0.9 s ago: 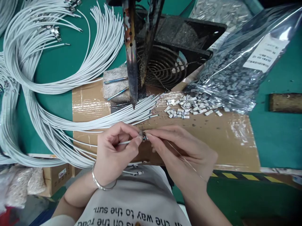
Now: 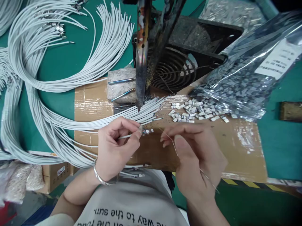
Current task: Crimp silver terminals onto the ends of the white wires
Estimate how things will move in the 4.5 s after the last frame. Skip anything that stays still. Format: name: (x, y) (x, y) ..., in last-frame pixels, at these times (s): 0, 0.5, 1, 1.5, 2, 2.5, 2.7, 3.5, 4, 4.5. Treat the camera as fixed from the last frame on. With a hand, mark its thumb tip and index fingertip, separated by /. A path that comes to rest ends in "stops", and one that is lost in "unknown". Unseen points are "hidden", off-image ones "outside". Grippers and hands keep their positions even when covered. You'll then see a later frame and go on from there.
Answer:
white wire: (125, 137) (121, 128) (120, 123) (119, 120) stops
small silver terminal: (148, 132) (143, 120) (142, 114) (141, 111) stops
thin solder wire: (201, 169) (187, 157) (185, 148) (185, 143) (186, 143) (185, 143) (184, 143) stops
left hand: (141, 134)/(138, 137) (139, 123)/(134, 126) (137, 118)/(132, 119) stops
right hand: (177, 135)/(168, 133) (156, 134)/(161, 141) (153, 124)/(159, 135) (154, 121)/(159, 131) (154, 120)/(159, 130) (155, 120)/(160, 131) (154, 120)/(160, 131) (155, 119)/(158, 130) stops

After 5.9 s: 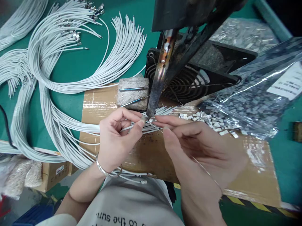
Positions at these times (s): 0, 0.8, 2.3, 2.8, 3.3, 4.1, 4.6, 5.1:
white wire: (127, 128) (127, 128) (128, 129) (127, 129) (127, 130) (128, 130) (127, 130) (129, 141)
small silver terminal: (151, 120) (151, 120) (151, 121) (151, 121) (150, 123) (151, 121) (151, 122) (153, 133)
thin solder wire: (194, 158) (192, 158) (190, 156) (189, 156) (188, 159) (188, 156) (186, 155) (184, 156)
left hand: (146, 122)/(141, 126) (145, 122)/(141, 126) (147, 124)/(142, 127) (147, 123)/(143, 128) (146, 124)/(142, 129) (145, 124)/(143, 127) (146, 123)/(143, 128) (147, 133)/(143, 137)
right hand: (162, 128)/(167, 140) (162, 127)/(166, 140) (162, 126)/(164, 138) (162, 126)/(163, 136) (160, 128)/(161, 139) (160, 125)/(161, 134) (158, 127)/(160, 136) (162, 129)/(157, 137)

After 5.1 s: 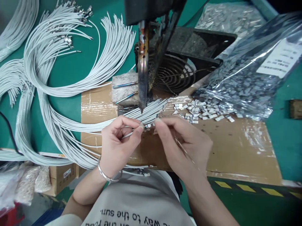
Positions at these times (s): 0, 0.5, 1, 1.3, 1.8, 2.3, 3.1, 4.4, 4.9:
white wire: (127, 135) (130, 146) (130, 145) (129, 143) (125, 125) (123, 120) (122, 120) (125, 125) (125, 127)
small silver terminal: (149, 126) (148, 132) (148, 132) (148, 131) (144, 117) (145, 113) (146, 113) (146, 115) (145, 117)
thin solder wire: (179, 143) (187, 155) (187, 153) (186, 152) (184, 136) (182, 133) (180, 133) (180, 136) (180, 138)
left hand: (143, 126)/(140, 130) (145, 134)/(143, 139) (147, 135)/(143, 138) (145, 133)/(142, 137) (142, 118)/(136, 122) (139, 112)/(136, 118) (139, 112)/(137, 118) (141, 118)/(137, 122) (141, 121)/(137, 124)
right hand: (157, 121)/(153, 128) (154, 128)/(154, 139) (153, 127)/(154, 138) (154, 126)/(153, 136) (148, 114)/(149, 127) (147, 109)/(146, 122) (147, 106)/(144, 119) (148, 111)/(144, 117) (148, 112)/(144, 118)

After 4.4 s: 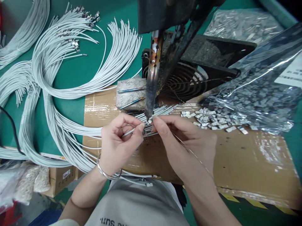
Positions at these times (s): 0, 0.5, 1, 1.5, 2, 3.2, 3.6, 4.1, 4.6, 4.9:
white wire: (128, 132) (129, 134) (128, 136) (129, 137) (131, 144) (143, 180) stops
small silver terminal: (150, 121) (149, 123) (149, 124) (149, 125) (149, 129) (167, 174) stops
thin solder wire: (189, 149) (189, 150) (188, 151) (188, 152) (192, 149) (285, 177) (238, 164) (255, 175) (201, 182) (200, 182)
white wire: hidden hidden hidden hidden hidden (142, 135) (144, 139) (137, 158) (133, 156) (130, 152)
small silver terminal: hidden hidden hidden hidden hidden hidden (184, 125) (191, 137) (154, 153) (154, 151)
left hand: (146, 125)/(142, 130) (146, 128)/(142, 132) (147, 130)/(142, 132) (145, 130)/(141, 134) (147, 135)/(142, 141) (132, 143)/(136, 137) (128, 142)/(133, 142) (151, 159)/(151, 161) (150, 153)/(147, 155) (147, 147)/(147, 156)
right hand: (154, 118)/(149, 124) (154, 120)/(149, 126) (153, 121)/(149, 127) (152, 122)/(149, 131) (149, 121)/(152, 138) (232, 130)/(220, 135) (191, 127)/(188, 125) (188, 136)/(194, 136) (156, 153)/(152, 154) (157, 152)/(153, 153)

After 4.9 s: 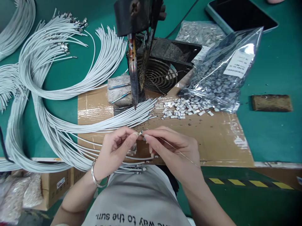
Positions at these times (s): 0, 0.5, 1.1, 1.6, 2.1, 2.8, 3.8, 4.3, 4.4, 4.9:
thin solder wire: (178, 151) (179, 154) (180, 153) (184, 160) (179, 141) (177, 150) (164, 161) (175, 149) (175, 149) (175, 138)
small silver terminal: (143, 135) (143, 137) (142, 142) (141, 144) (141, 138) (143, 136) (139, 137) (142, 135) (142, 135) (139, 133)
left hand: (138, 134)/(139, 142) (140, 135)/(137, 143) (139, 140)/(135, 146) (139, 143)/(137, 149) (138, 138)/(136, 143) (137, 136)/(138, 139) (138, 134)/(136, 140) (138, 133)/(136, 139) (138, 133)/(136, 139) (138, 128)/(132, 136)
right hand: (146, 136)/(142, 136) (146, 137)/(141, 136) (144, 142)/(139, 142) (148, 143)/(142, 149) (143, 138)/(141, 139) (144, 136)/(144, 138) (141, 141)/(136, 137) (143, 135)/(140, 132) (142, 135)/(141, 134) (139, 130)/(138, 138)

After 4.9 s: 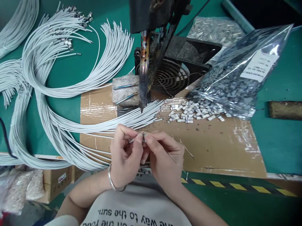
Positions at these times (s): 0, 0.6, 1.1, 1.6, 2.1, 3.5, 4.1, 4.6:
thin solder wire: (184, 146) (182, 154) (186, 147) (186, 150) (187, 152) (186, 158) (182, 167) (180, 168)
white wire: (132, 141) (128, 135) stops
small silver terminal: (144, 137) (148, 134) (153, 132) (150, 133) (149, 134) (149, 134) (147, 134) (146, 134)
left hand: (144, 132)/(137, 140) (142, 128)/(138, 135) (142, 133)/(138, 136) (142, 134)/(140, 136) (143, 136)/(141, 138) (141, 128)/(140, 133) stops
right hand: (144, 134)/(143, 142) (150, 131)/(147, 131) (155, 128)/(153, 129) (151, 128)/(151, 129) (151, 130)/(149, 133) (152, 136)/(148, 133) (152, 138)/(148, 131) (152, 137)/(146, 133)

